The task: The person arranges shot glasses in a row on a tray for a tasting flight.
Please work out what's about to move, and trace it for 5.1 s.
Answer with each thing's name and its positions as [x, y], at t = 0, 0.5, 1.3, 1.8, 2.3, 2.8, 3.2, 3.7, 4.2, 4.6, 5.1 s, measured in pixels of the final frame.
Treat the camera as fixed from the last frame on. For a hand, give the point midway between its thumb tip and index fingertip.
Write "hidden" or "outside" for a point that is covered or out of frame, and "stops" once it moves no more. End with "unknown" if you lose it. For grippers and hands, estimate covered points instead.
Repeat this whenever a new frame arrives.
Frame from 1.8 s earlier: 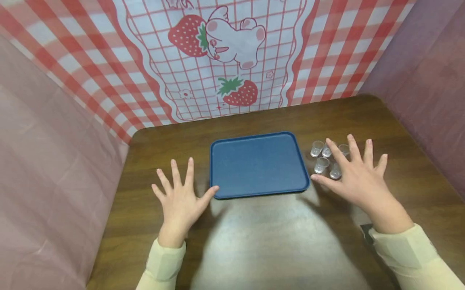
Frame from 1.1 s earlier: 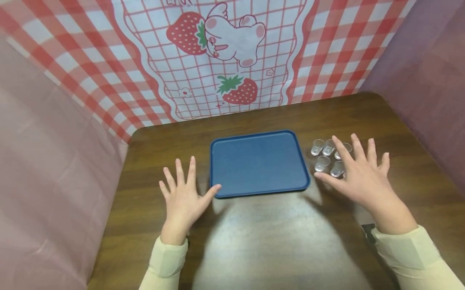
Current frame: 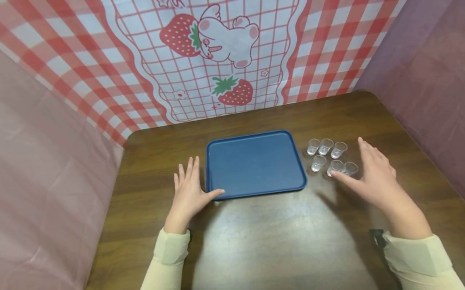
clear shot glass: [349, 170] [349, 170] [349, 170] [349, 170] [349, 170] [348, 171] [348, 170] [348, 170] [353, 168] [358, 164] [354, 158]
right hand: [348, 155] [354, 161] [352, 167] [351, 169] [350, 170] [348, 170] [350, 171] [350, 173] [356, 169] [359, 166] [355, 160]

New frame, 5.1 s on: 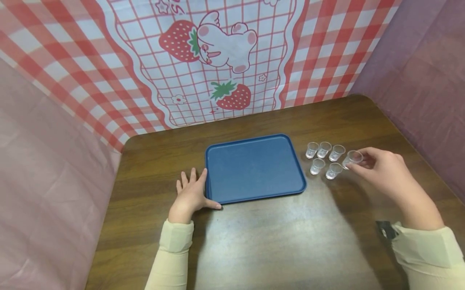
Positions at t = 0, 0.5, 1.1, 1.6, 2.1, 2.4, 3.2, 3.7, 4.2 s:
clear shot glass: [352, 160] [333, 156] [310, 155] [284, 158] [262, 159] [249, 162] [227, 164] [219, 163] [219, 164]
right hand: [353, 163] [335, 159] [310, 158] [286, 159] [264, 162] [252, 164] [231, 165] [224, 164] [224, 165]

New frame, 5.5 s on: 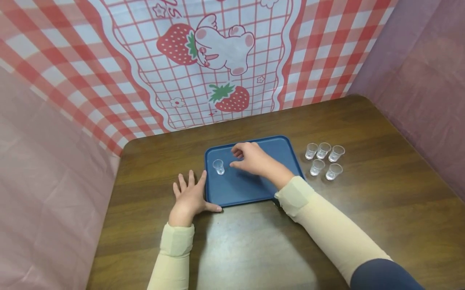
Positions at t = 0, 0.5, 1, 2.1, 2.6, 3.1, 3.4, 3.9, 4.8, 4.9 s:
right hand: [235, 158] [249, 153] [266, 151] [303, 150] [315, 151] [330, 154] [336, 156] [341, 161] [336, 170] [336, 170]

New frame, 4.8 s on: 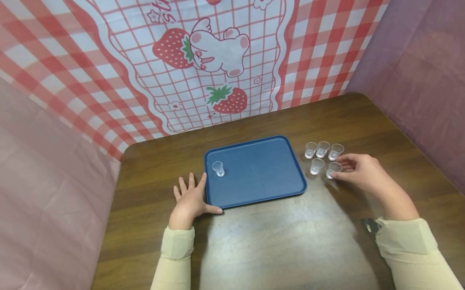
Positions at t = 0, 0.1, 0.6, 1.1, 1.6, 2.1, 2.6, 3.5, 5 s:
clear shot glass: [333, 170] [334, 170] [333, 171] [333, 170] [336, 166] [335, 163] [330, 159] [304, 157] hidden
right hand: [335, 168] [336, 169] [335, 172] [337, 170] [339, 167] [338, 163] [332, 160] [307, 158] unknown

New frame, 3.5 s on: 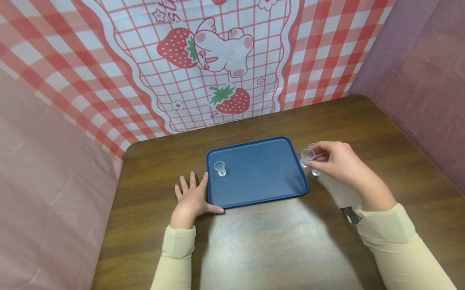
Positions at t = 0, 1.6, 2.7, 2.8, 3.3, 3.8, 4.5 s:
clear shot glass: [307, 158] hidden [233, 167] stops

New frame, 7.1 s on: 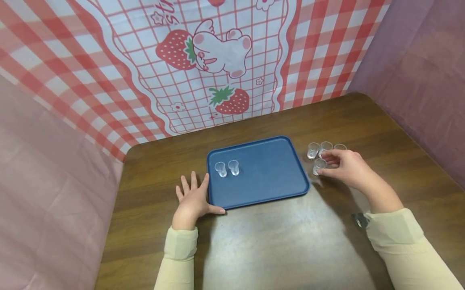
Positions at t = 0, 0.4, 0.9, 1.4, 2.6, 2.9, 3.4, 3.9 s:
clear shot glass: [320, 167] [319, 167] [320, 167] [318, 163] [291, 158] [282, 157] [266, 159] [257, 162]
right hand: [322, 164] [322, 165] [323, 166] [321, 163] [295, 157] [285, 158] [270, 160] [261, 162]

